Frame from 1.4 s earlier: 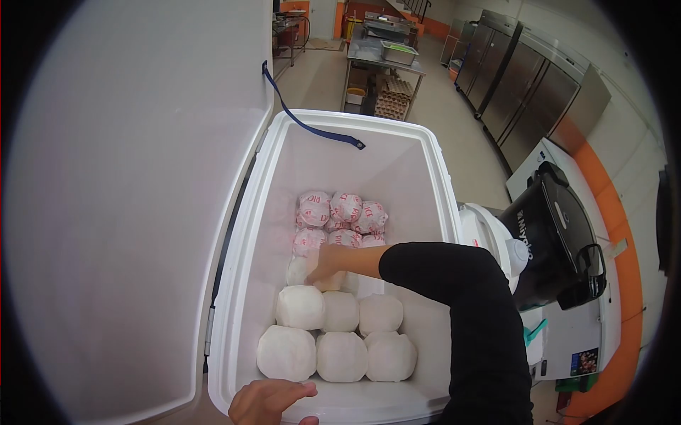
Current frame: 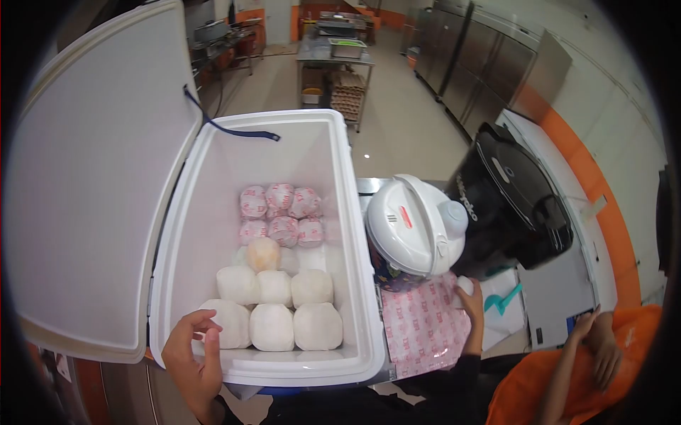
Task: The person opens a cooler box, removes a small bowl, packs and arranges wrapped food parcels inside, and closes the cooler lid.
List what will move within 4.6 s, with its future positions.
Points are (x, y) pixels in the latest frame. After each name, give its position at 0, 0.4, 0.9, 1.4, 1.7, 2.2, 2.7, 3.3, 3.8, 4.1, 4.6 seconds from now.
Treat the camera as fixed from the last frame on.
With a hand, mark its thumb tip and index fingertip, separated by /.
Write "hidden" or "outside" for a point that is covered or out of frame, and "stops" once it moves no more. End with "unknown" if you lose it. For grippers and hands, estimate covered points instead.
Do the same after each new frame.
blue cooler lid with white underside: (98, 191) (98, 191) (98, 191) (98, 191) (98, 191) (97, 178) (231, 195) (260, 231) (256, 244) stops
white paper-wrapped food parcel: (464, 288) (319, 259) (278, 288) (279, 287) (279, 287) (279, 287) hidden hidden hidden hidden hidden
left hand: (211, 331)/(209, 318) (195, 341)/(198, 327) (196, 344)/(195, 330) (112, 420)/(76, 394) unknown
right hand: (456, 290)/(466, 278) (301, 272)/(313, 239) (251, 287)/(282, 272) (243, 259)/(263, 240) (286, 281)/(287, 262) (444, 373)/(424, 365) outside outside outside outside outside

